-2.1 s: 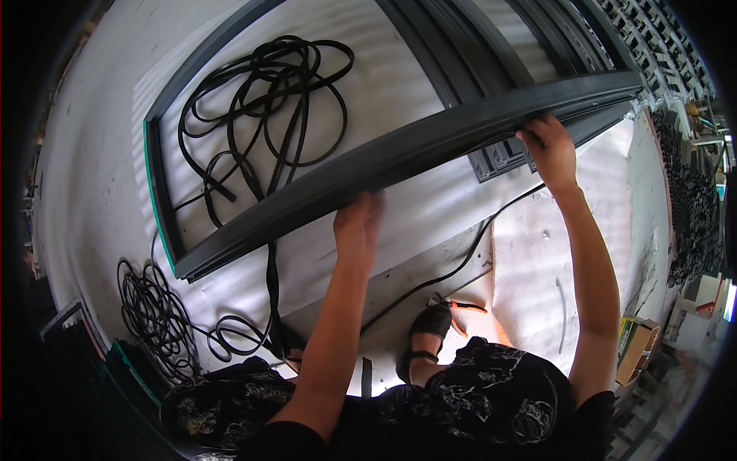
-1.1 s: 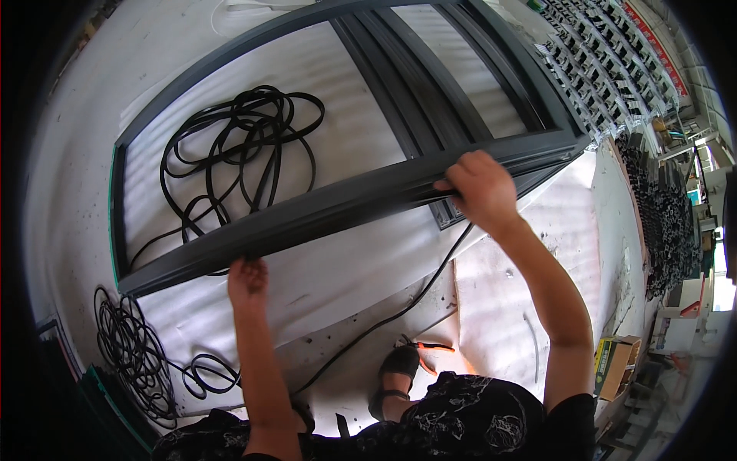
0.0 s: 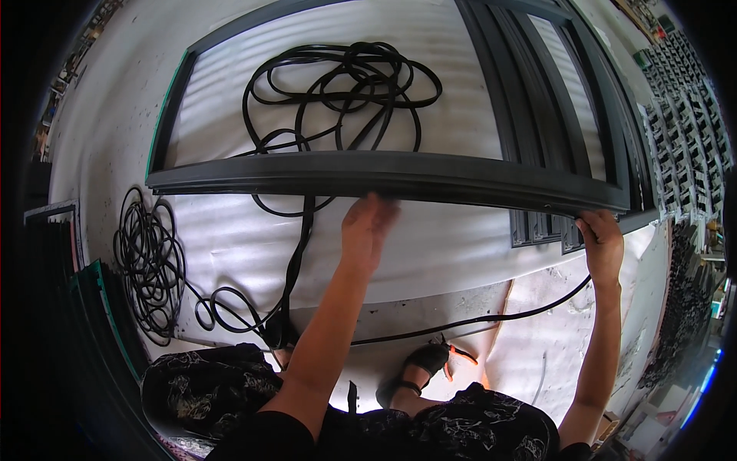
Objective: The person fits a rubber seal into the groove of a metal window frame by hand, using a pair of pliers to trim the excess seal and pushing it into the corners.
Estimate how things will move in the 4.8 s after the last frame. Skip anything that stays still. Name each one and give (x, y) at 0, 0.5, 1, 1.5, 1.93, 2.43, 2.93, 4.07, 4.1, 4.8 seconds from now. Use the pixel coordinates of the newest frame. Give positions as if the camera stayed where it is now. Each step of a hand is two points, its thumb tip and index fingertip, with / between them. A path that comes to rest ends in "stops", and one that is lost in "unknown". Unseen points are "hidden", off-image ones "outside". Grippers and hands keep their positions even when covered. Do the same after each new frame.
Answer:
dark grey metal window frame: (386, 174) (391, 174) (399, 175) (400, 177) (391, 177) (394, 176) (406, 173) (419, 172) (417, 173) (429, 175)
long black rubber seal strip: (541, 309) (534, 295) (529, 290) (529, 290) (524, 287) (524, 292) (534, 297) (542, 297) (543, 297) (539, 291)
left hand: (369, 197)/(381, 195) (369, 196)/(378, 194) (414, 195)/(419, 196) (439, 198)/(444, 198) (442, 198)/(443, 199) (299, 189)/(309, 188) (455, 200)/(457, 198) (477, 200)/(475, 197) (479, 199)/(477, 195) (512, 205)/(508, 195)
right hand: (582, 223)/(584, 214) (577, 221)/(578, 217) (570, 219)/(571, 214) (571, 220)/(572, 214) (572, 219)/(572, 212) (572, 220)/(573, 214) (572, 223)/(574, 217) (569, 223)/(571, 220) (568, 222)/(570, 219) (567, 216)/(569, 213)

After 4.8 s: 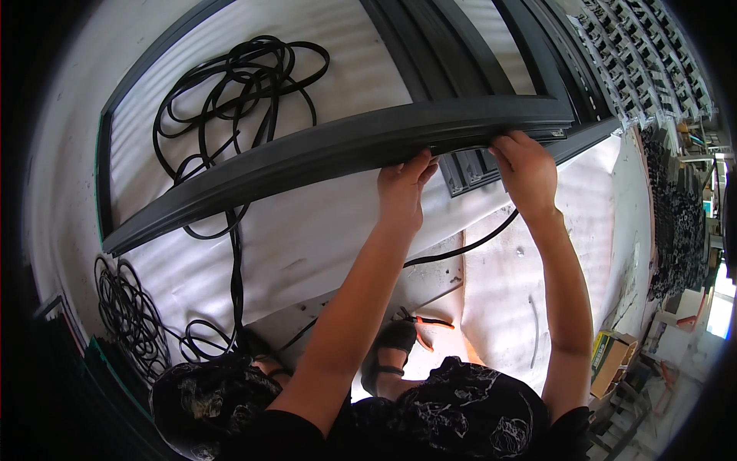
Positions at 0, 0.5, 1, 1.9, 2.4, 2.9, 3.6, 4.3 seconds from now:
dark grey metal window frame: (322, 151) (311, 155) (314, 150) (315, 151) (305, 155) (312, 154) (289, 162) (232, 278)
long black rubber seal strip: (481, 242) (486, 243) (462, 241) (425, 244) (458, 200) (422, 249) (313, 324) (313, 324)
left hand: (427, 153)/(421, 143) (411, 157)/(406, 150) (309, 183)/(314, 178) (382, 156)/(381, 153) (337, 168)/(339, 168) (343, 183)/(352, 190) (256, 189)/(285, 190) (188, 265)/(196, 249)
right hand: (497, 148)/(498, 143) (498, 149)/(499, 145) (498, 152)/(497, 147) (413, 162)/(412, 156) (385, 164)/(391, 156) (411, 162)/(414, 153) (488, 135)/(504, 98) (438, 315)/(483, 294)

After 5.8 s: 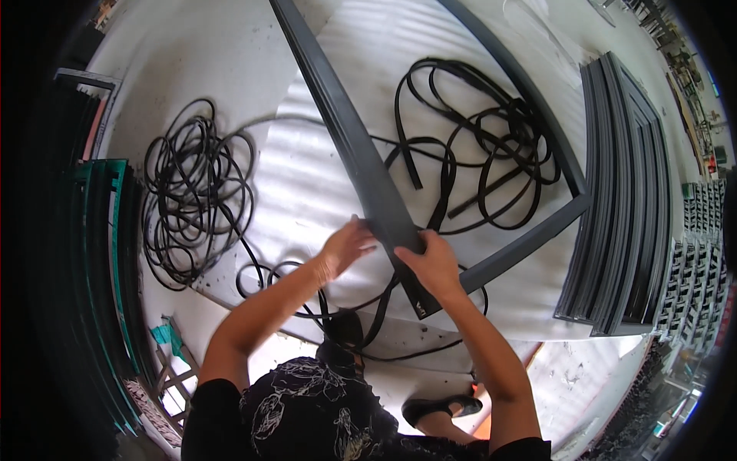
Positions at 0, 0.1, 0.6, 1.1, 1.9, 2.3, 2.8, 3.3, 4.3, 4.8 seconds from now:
dark grey metal window frame: (355, 144) (358, 155) (356, 166) (358, 175) (353, 165) (350, 159) (355, 163) (359, 168) (364, 173) (370, 174)
long black rubber seal strip: (426, 352) (426, 352) (404, 357) (410, 327) (401, 325) (408, 324) (404, 321) (411, 320) stops
left hand: (355, 214)/(378, 224) (372, 250)/(394, 257) (400, 351)/(395, 355) (412, 348)/(412, 352) (356, 207)/(356, 211) (342, 180)/(347, 184) (356, 207)/(362, 212) (368, 222)/(368, 223) (376, 253)/(374, 250) (376, 259)/(376, 253)
right hand: (399, 251)/(419, 241) (403, 249)/(422, 241) (392, 256)/(408, 247) (404, 324)/(411, 315) (406, 323)/(397, 324) (405, 325)/(403, 319) (407, 323)/(406, 322) (409, 319)/(406, 320) stops

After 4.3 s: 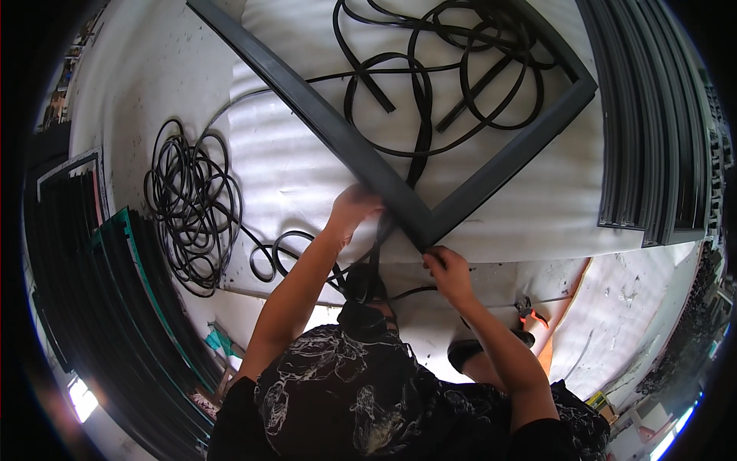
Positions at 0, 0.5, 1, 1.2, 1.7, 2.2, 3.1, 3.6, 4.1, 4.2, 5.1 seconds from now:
dark grey metal window frame: (317, 115) (320, 115) (322, 117) (320, 115) (334, 142) stops
long black rubber seal strip: (435, 258) (435, 255) (436, 255) (437, 254) (439, 279) (422, 302) (421, 298) (423, 292) (443, 281) stops
orange-handled pliers: (530, 315) (530, 315) (530, 315) (530, 315) (530, 315) (526, 309) (490, 276) (459, 263) (443, 261) (442, 260) (443, 255)
left hand: (375, 193)/(375, 190) (377, 200)/(377, 193) (355, 169)/(354, 162) (365, 182)/(364, 177) (411, 253)/(410, 260) (411, 262)/(421, 264) (420, 254)/(428, 261) (424, 253)/(431, 259) (420, 265)/(425, 272) stops
right hand: (427, 256)/(427, 254) (425, 255)/(426, 251) (427, 254)/(428, 251) (426, 255)/(427, 253) (443, 286)/(446, 280) (510, 317)/(521, 303) (494, 287)/(486, 271) (474, 275)/(462, 257) (467, 271)/(449, 257) (466, 271)/(447, 256) (468, 259)/(469, 252)

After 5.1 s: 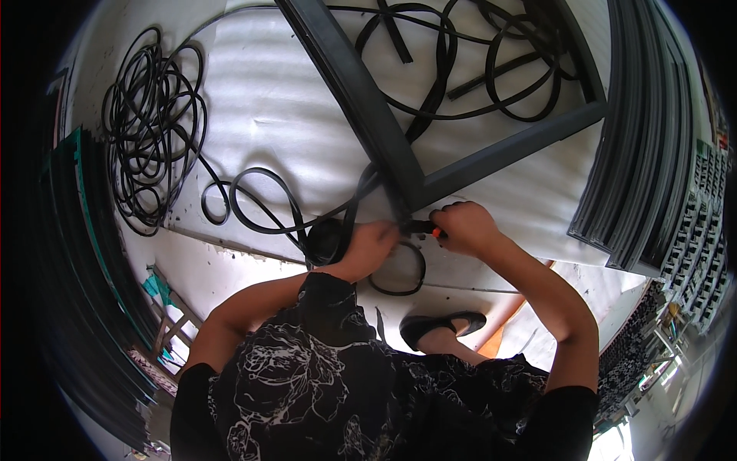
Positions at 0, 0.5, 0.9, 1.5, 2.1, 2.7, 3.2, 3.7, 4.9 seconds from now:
dark grey metal window frame: (348, 78) (348, 78) (348, 78) (360, 80) (356, 78) (369, 84) (328, 76) (258, 79) (261, 58)
long black rubber seal strip: (415, 251) (409, 265) (410, 235) (412, 232) (412, 231) (416, 225) (426, 217) (390, 229) (389, 223)
orange-handled pliers: (431, 228) (488, 228) stops
left hand: (396, 231)/(396, 237) (400, 222)/(406, 228) (396, 211)/(390, 207) (394, 204)/(391, 204) (395, 213)/(393, 209) (388, 205)/(389, 200) (365, 184)/(370, 186) (311, 171)/(324, 173) (280, 101)/(292, 106)
right hand: (443, 236)/(444, 229) (425, 261)/(440, 250) (410, 242)/(414, 239) (414, 241)/(420, 238) (414, 240)/(419, 236) (429, 231)/(441, 212) (397, 164)/(426, 175) (349, 171)/(385, 182) (348, 162)/(381, 175)

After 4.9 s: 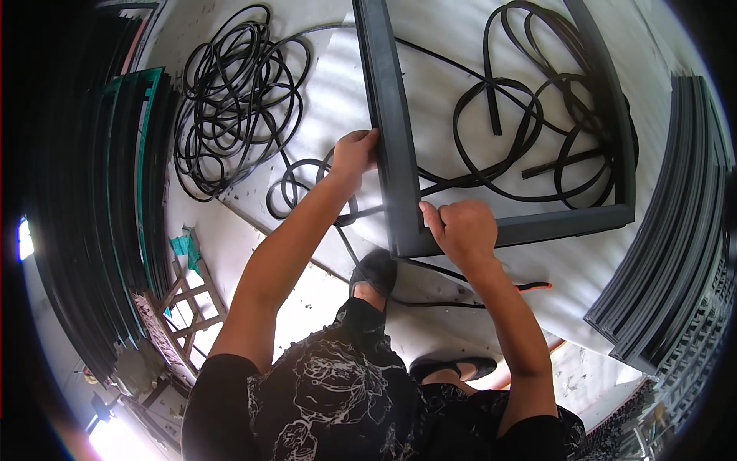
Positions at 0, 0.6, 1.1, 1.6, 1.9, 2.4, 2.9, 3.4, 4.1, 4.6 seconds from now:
dark grey metal window frame: (387, 92) (393, 92) (395, 106) (395, 112) (397, 110) (408, 113) (408, 113) (407, 117) (429, 93) (443, 92)
long black rubber seal strip: (438, 270) (438, 261) (439, 254) (444, 262) (479, 255) (494, 252) (504, 243) (545, 226) (563, 259) (564, 259)
left hand: (375, 129)/(383, 137) (381, 198)/(383, 201) (387, 227)/(391, 232) (393, 235)/(394, 233) (394, 232)/(394, 231) (366, 285)/(367, 280) (478, 320)/(472, 322) (398, 226)/(400, 220) (391, 228)/(392, 220) (390, 226)/(393, 221)
right hand: (426, 208)/(449, 228) (423, 184)/(446, 206) (434, 203)/(446, 209) (465, 287)/(472, 271) (529, 280)/(534, 267) (522, 271)/(516, 260) (538, 259)/(536, 248) (547, 232)/(550, 226) (572, 221)/(573, 216) (574, 224)/(574, 221)

